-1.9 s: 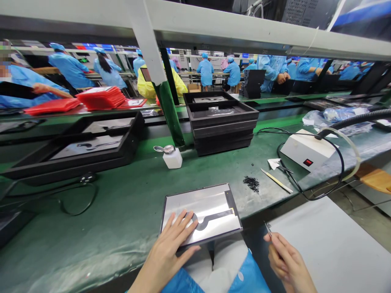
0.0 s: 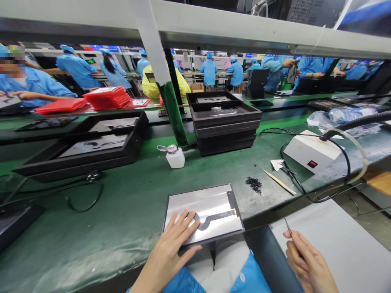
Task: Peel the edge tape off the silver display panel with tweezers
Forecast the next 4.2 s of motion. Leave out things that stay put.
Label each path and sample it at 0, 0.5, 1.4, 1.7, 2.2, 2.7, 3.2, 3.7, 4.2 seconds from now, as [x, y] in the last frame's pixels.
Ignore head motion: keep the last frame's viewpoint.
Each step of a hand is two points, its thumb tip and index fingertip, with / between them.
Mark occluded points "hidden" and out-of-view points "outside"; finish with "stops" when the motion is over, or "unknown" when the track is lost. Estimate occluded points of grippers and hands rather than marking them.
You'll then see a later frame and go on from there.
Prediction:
metal tweezers: [290, 230] [294, 230] [246, 232] [245, 237] [238, 239] [239, 240] [240, 251] [236, 242] [238, 240]
left hand: [198, 243]/[200, 219] [197, 244]/[200, 219] [229, 230]/[232, 229] [225, 222]/[228, 231] [221, 224]/[223, 233] [234, 217]/[234, 223] [238, 225]/[239, 230] [191, 236]/[194, 215] [177, 249]/[179, 223]
right hand: [293, 231]/[285, 239] [297, 231]/[287, 238] [252, 237]/[247, 247] [247, 238]/[242, 242] [242, 237]/[237, 249] [242, 241]/[239, 250] [242, 243]/[238, 256] [241, 240]/[234, 251] [241, 240]/[235, 253]

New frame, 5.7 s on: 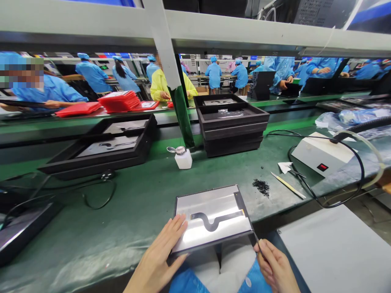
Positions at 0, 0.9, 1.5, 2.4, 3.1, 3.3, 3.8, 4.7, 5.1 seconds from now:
metal tweezers: [257, 239] [265, 238] [272, 237] [281, 235] [288, 235] [290, 236] [295, 236] [250, 226] [235, 248]
left hand: [183, 247]/[187, 222] [183, 246]/[187, 222] [183, 247]/[187, 223] [184, 246]/[188, 222] [183, 246]/[187, 222] [183, 247]/[187, 222] [183, 246]/[187, 222] [227, 232]/[231, 242] [227, 224]/[232, 232]
right hand: [260, 239]/[254, 252] [268, 236]/[260, 248] [273, 233]/[266, 245] [283, 231]/[274, 241] [290, 230]/[281, 241] [292, 231]/[283, 241] [295, 230]/[285, 239] [250, 229]/[250, 238] [240, 247]/[244, 266]

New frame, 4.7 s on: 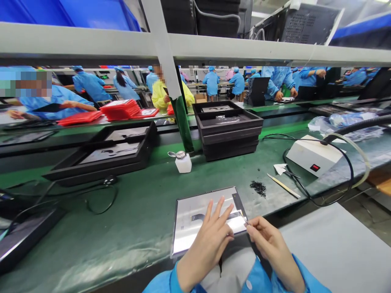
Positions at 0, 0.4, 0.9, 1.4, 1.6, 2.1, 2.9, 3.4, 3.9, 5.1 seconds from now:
metal tweezers: [248, 224] [235, 247] [236, 251] [233, 246] [234, 246] [238, 244] [245, 243] [249, 242] [253, 240] [264, 238]
left hand: [227, 232]/[230, 241] [226, 224]/[231, 232] [234, 235]/[234, 240] [188, 233]/[194, 220] [184, 259]/[184, 227] [181, 251]/[185, 228] stops
right hand: [248, 226]/[248, 236] [239, 245]/[243, 265] [236, 248]/[237, 267] [237, 246]/[230, 260] [238, 246]/[231, 261] [242, 244]/[234, 259] [247, 242]/[241, 257] [252, 240]/[245, 256] [256, 238]/[250, 253] [265, 235]/[259, 250]

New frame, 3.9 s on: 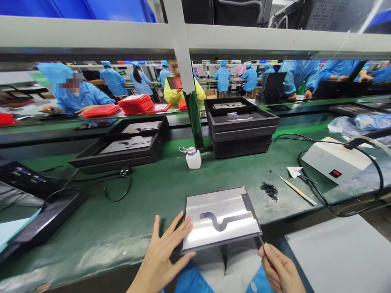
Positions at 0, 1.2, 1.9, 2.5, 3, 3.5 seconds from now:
metal tweezers: [262, 243] [274, 243] [281, 231] [288, 209] [272, 170] [256, 164]
left hand: [189, 246]/[194, 224] [189, 246]/[194, 224] [191, 247]/[196, 224] [281, 201]/[284, 208] [277, 174]/[274, 182] [264, 167]/[261, 169]
right hand: [266, 243]/[258, 257] [276, 241]/[268, 255] [285, 233]/[275, 241] [280, 205]/[285, 212] [302, 174]/[293, 176] [283, 178]/[275, 179]

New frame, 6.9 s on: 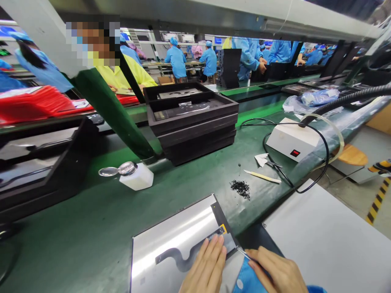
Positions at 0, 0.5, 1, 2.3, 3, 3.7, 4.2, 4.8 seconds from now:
right hand: [252, 263]/[243, 258] [251, 257]/[246, 260] [248, 252]/[251, 268] [244, 262]/[249, 271] [247, 253]/[247, 261] [243, 251]/[251, 260] [248, 252]/[249, 263] [247, 256]/[247, 266]

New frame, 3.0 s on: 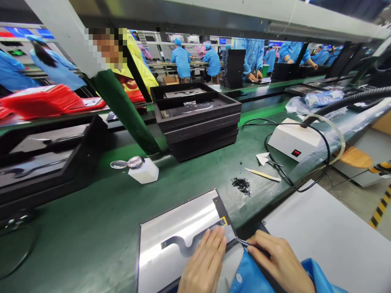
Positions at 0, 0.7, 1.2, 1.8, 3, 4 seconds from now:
metal tweezers: [243, 242] [242, 242] [244, 245] [242, 246] [245, 251] [244, 244]
right hand: [246, 246]/[246, 253] [242, 243]/[249, 253] [247, 244]/[248, 255] [246, 247]/[246, 258] [249, 250]/[244, 262] [246, 248]/[245, 255]

